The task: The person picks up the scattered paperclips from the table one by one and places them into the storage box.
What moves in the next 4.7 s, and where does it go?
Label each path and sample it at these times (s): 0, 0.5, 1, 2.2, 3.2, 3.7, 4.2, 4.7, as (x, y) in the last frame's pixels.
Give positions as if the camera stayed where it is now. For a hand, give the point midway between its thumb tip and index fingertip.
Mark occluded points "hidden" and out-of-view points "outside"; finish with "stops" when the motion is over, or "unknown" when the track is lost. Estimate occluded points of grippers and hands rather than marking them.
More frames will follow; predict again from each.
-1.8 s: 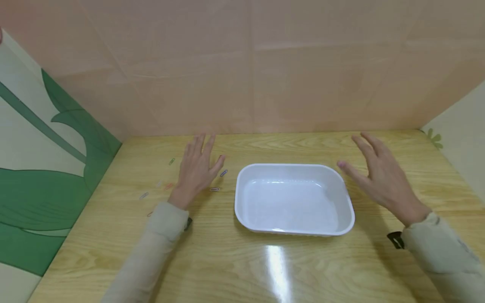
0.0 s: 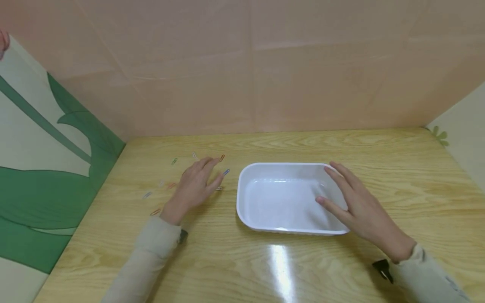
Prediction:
silver paperclip: (218, 189) (218, 189) (218, 189) (218, 189) (217, 193) (219, 192) (222, 186) (225, 180)
left hand: (230, 167) (228, 173) (227, 181) (226, 192) (225, 195) (226, 195) (228, 190) (230, 184)

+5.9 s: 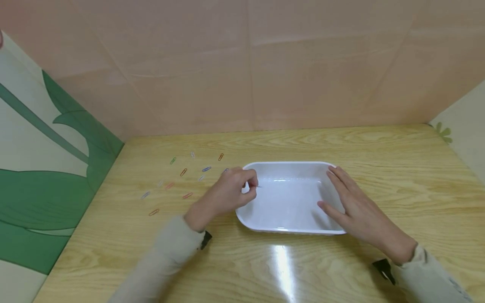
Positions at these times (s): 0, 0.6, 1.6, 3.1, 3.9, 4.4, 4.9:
silver paperclip: (259, 187) (270, 191) (275, 200) (273, 206) stops
left hand: (262, 190) (274, 194) (277, 200) (277, 183) (253, 163) (243, 163) (238, 166)

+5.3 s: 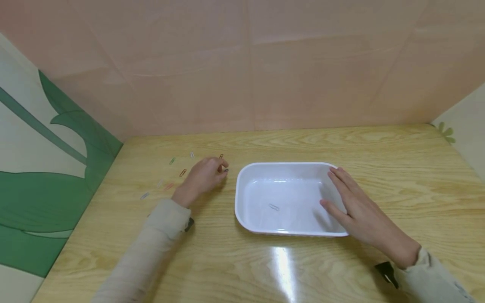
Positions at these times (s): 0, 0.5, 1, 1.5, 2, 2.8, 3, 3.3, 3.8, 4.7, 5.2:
blue paperclip: (225, 172) (225, 172) (227, 176) (228, 177) (228, 176) (228, 175) (228, 177) (230, 179) (231, 173) (247, 173) (257, 179)
left hand: (236, 170) (235, 173) (235, 179) (236, 181) (236, 180) (237, 176) (236, 178) (236, 180) (238, 173) (253, 174) (263, 180)

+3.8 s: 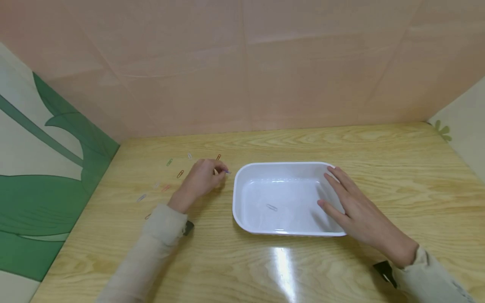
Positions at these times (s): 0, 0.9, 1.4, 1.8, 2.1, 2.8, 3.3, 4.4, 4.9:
blue paperclip: (228, 173) (244, 173) (254, 179) (262, 180) (268, 184) (274, 195) (274, 197) stops
left hand: (236, 173) (250, 174) (261, 180) (268, 182) (274, 185) (280, 196) (279, 196) (281, 187) (265, 173)

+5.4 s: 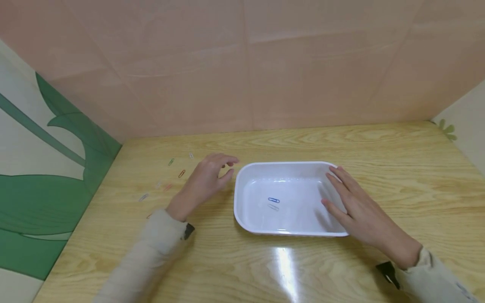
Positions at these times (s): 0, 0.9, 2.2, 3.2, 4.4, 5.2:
white paperclip: hidden hidden hidden (202, 182) (207, 174) (214, 175)
left hand: (244, 167) (225, 171) (211, 181) (210, 184) (215, 183) (222, 176)

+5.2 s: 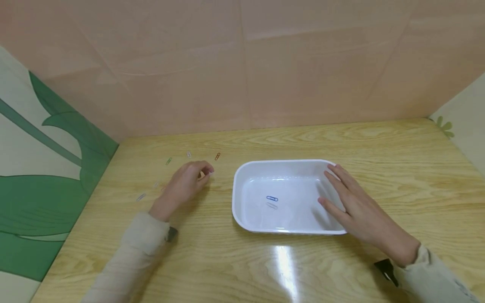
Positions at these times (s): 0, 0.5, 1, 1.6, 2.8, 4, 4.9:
white paperclip: (211, 174) (218, 171) (228, 171) (244, 173) (268, 196) (269, 204) (270, 206)
left hand: (220, 175) (227, 172) (237, 170) (253, 174) (278, 197) (278, 207) (279, 207)

